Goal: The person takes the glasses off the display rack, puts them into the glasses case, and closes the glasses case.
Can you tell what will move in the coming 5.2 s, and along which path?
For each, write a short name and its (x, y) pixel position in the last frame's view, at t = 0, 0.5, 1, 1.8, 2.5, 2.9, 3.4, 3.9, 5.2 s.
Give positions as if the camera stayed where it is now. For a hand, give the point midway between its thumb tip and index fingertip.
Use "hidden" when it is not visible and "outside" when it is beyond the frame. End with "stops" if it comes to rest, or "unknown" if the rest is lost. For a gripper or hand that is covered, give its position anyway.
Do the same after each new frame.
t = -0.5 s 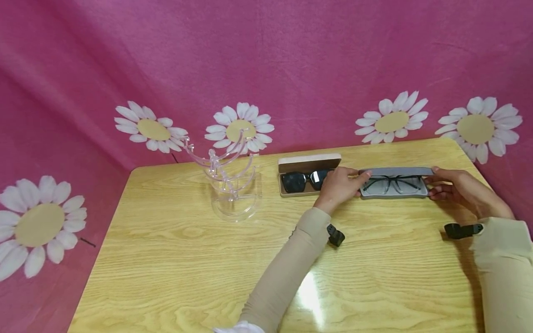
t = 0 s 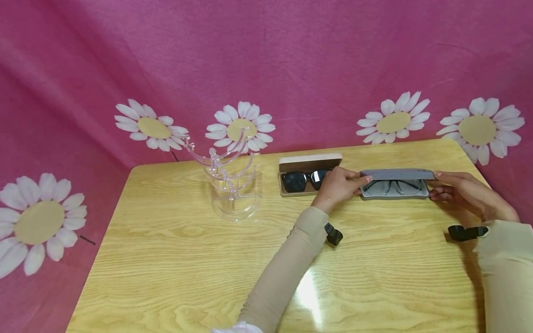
left hand: (367, 177) (370, 188) (370, 180) (351, 175) (312, 169) (300, 172) (282, 171) (281, 164) (285, 169)
right hand: (427, 177) (429, 177) (425, 174) (418, 165) (370, 163) (357, 161) (347, 160) (339, 163) (337, 164)

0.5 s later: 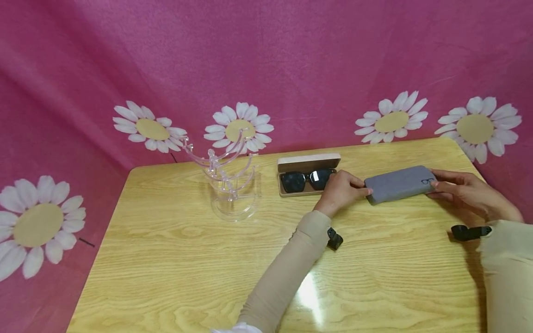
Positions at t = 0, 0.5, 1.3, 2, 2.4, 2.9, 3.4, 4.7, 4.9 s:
left hand: (369, 188) (369, 180) (350, 175) (311, 170) (299, 172) (280, 171) (279, 164) (283, 170) (283, 167)
right hand: (427, 176) (424, 173) (416, 164) (368, 162) (355, 161) (346, 159) (338, 163) stops

